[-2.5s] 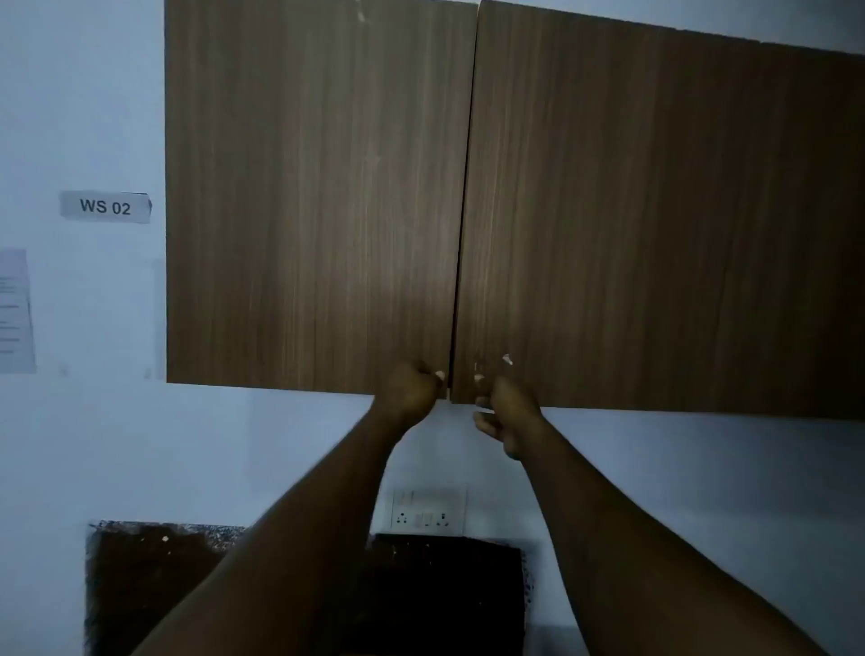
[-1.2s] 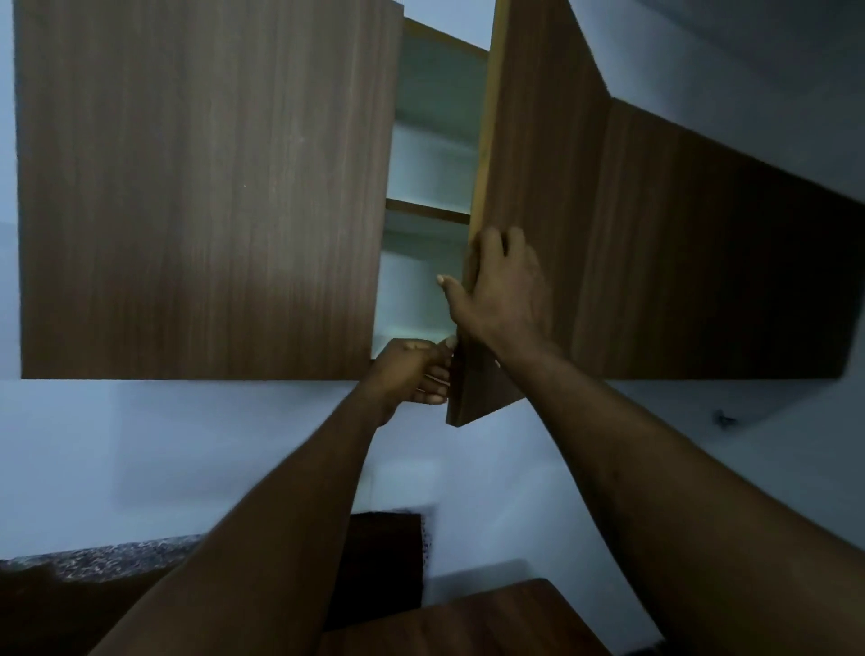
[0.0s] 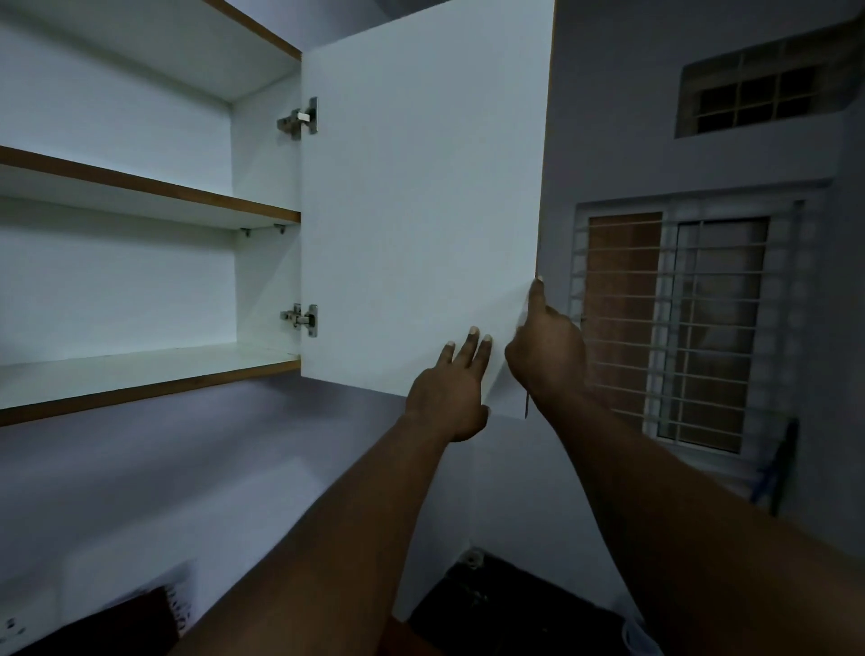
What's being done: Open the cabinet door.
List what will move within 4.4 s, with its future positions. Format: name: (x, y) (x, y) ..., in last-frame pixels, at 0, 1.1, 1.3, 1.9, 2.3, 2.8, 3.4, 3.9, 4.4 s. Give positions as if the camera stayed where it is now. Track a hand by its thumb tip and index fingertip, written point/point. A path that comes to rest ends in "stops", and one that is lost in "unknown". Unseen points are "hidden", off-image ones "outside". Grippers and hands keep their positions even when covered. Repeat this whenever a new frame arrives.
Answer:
right wooden cabinet door: (422, 210) (335, 265) stops
left hand: (487, 406)/(486, 334) outside outside outside unknown
right hand: (524, 338)/(546, 277) (67, 397)/(84, 367) outside outside unknown

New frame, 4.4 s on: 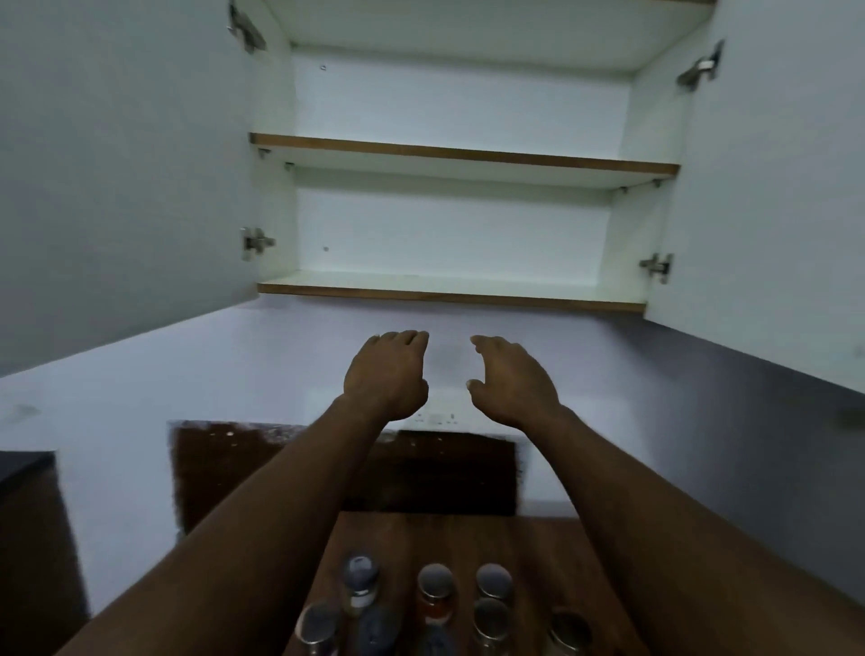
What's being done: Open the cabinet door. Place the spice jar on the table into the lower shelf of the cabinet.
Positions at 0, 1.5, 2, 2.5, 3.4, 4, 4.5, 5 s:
steel-lidded jar of green spice: (568, 633) hidden hidden (564, 349) (581, 270) (572, 272) stops

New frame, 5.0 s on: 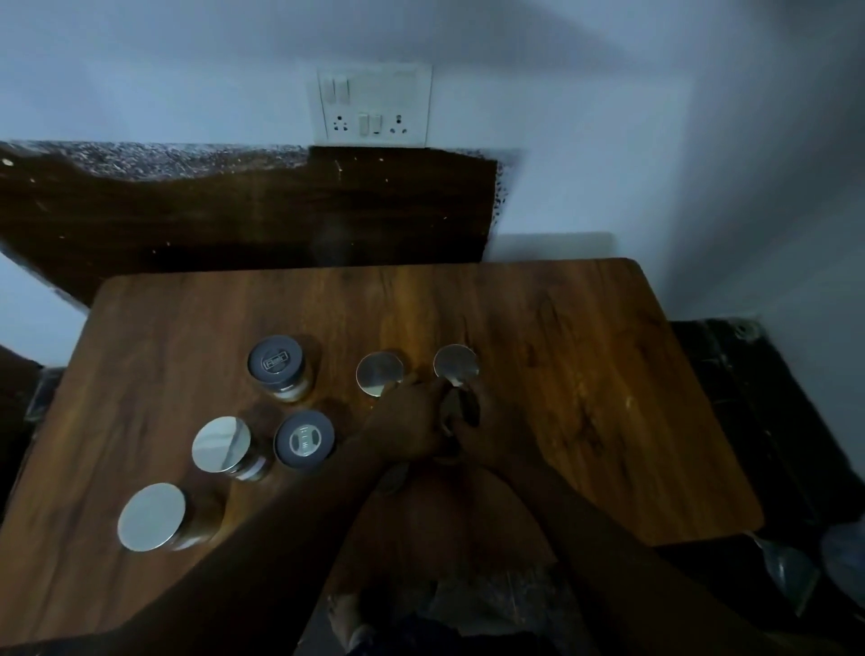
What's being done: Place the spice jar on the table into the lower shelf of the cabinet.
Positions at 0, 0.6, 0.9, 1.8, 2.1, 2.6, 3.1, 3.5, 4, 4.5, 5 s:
steel-lidded jar of cinnamon sticks: (456, 417) outside hidden outside stops
grey-lidded jar of tan powder: (392, 476) (392, 476) (392, 476) (392, 476) (392, 476) (366, 465) (372, 395) outside hidden outside outside
left hand: (449, 425)/(443, 379) outside unknown
right hand: (446, 412)/(460, 374) outside unknown

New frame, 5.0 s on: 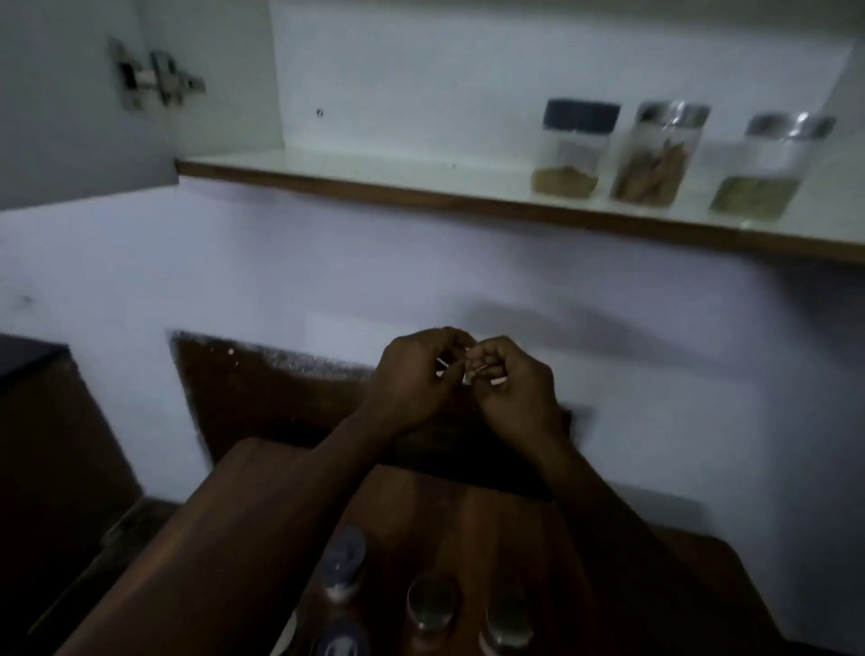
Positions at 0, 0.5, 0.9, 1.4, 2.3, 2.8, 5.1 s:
grey-lidded jar of dark spice: (341, 638) outside (345, 650) (365, 591) (465, 103) (491, 132) (491, 132)
steel-lidded jar of dark spice: (284, 636) (284, 636) (284, 636) (284, 636) hidden hidden (410, 122)
left hand: (460, 366)/(474, 347) outside/(347, 625) outside/(351, 612) (376, 615)/(355, 550) (492, 99)/(430, 33) (475, 146)/(428, 70) (410, 100)/(378, 92)
right hand: (478, 376)/(469, 363) outside/(352, 634) outside/(351, 616) (344, 649)/(380, 559) (504, 114)/(518, 40) (498, 153)/(514, 110) unknown

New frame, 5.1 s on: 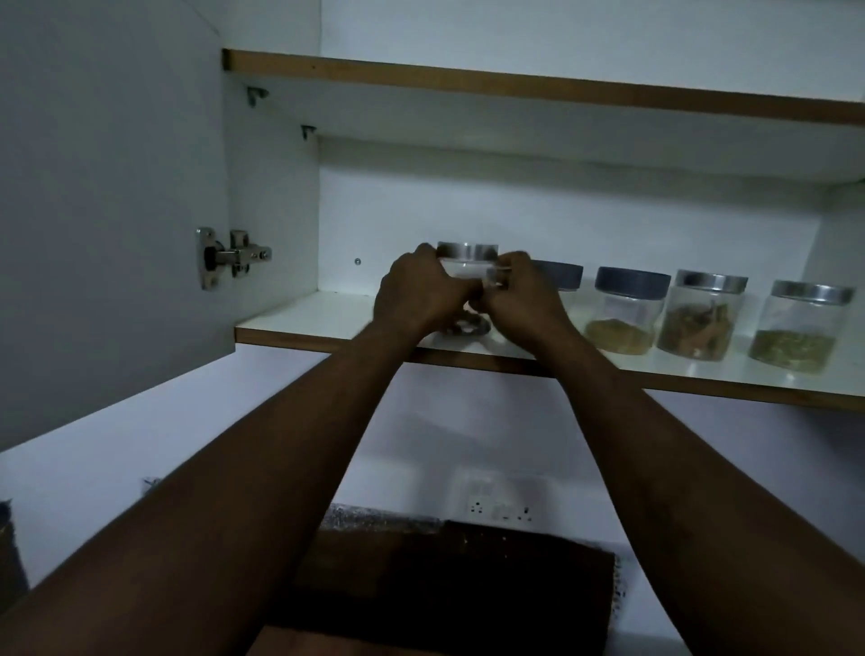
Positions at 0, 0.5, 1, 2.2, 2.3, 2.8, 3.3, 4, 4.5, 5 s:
steel-lidded jar of dark spice: (466, 287) (483, 293) (492, 291) stops
steel-lidded jar of brown powder: outside outside outside (315, 621) (338, 528) (391, 266) (430, 283) (428, 341) stops
left hand: (483, 277)/(440, 264) (485, 303)/(442, 288) (364, 645)/(352, 628) (318, 634)/(311, 562) (345, 545)/(329, 472) (426, 278)/(361, 232) (439, 298)/(402, 269) (457, 632)/(455, 626) unknown

